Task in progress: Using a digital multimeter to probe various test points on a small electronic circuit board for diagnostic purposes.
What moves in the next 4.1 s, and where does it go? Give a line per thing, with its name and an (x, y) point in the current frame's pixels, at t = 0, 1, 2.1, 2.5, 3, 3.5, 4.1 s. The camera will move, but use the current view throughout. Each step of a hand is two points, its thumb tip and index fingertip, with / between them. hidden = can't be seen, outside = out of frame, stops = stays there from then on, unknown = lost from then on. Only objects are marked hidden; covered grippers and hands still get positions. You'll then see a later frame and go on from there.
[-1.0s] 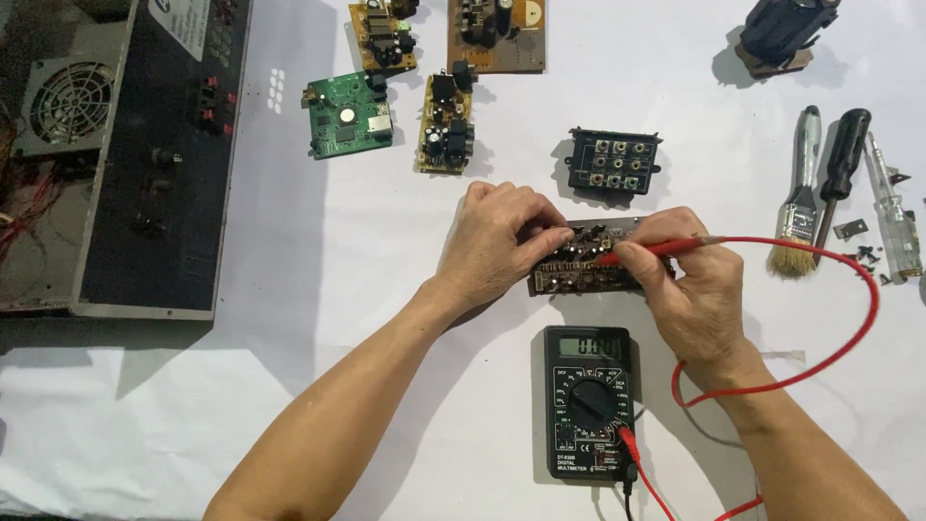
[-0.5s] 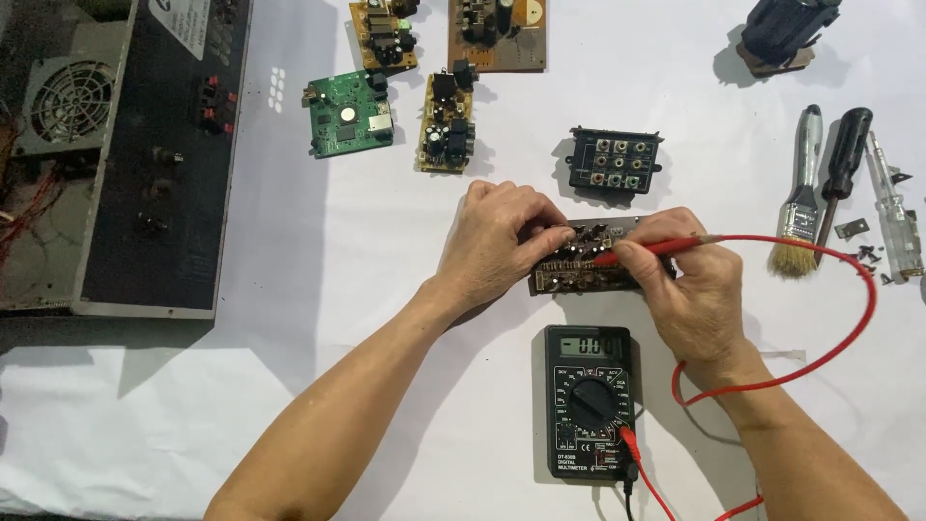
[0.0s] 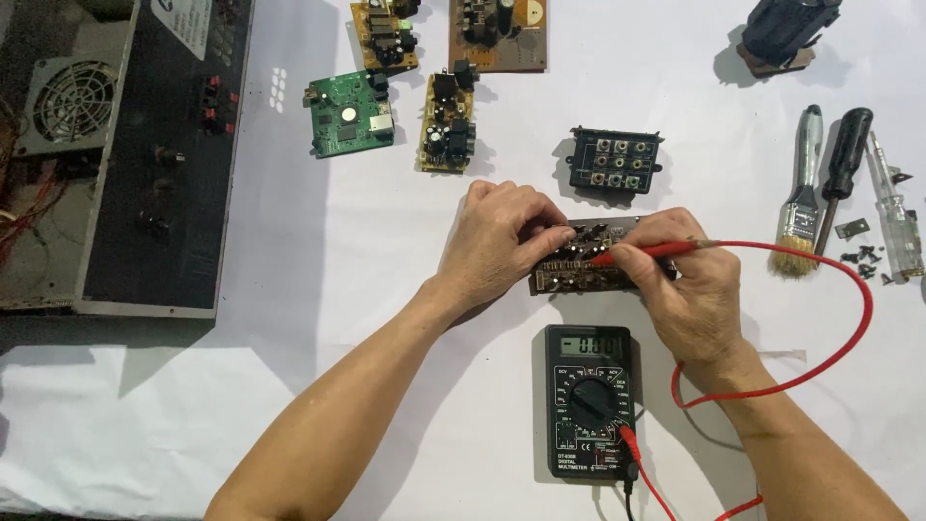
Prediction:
red multimeter test probe with lead: (647, 252) (674, 240) (677, 243) (660, 248) (764, 213) (774, 239) (740, 247)
right hand: (616, 242)/(617, 248) (652, 225)/(646, 241) (657, 226)/(653, 242) (638, 233)/(636, 243) (745, 196)/(731, 233) (774, 216)/(770, 245) (755, 243)/(724, 233)

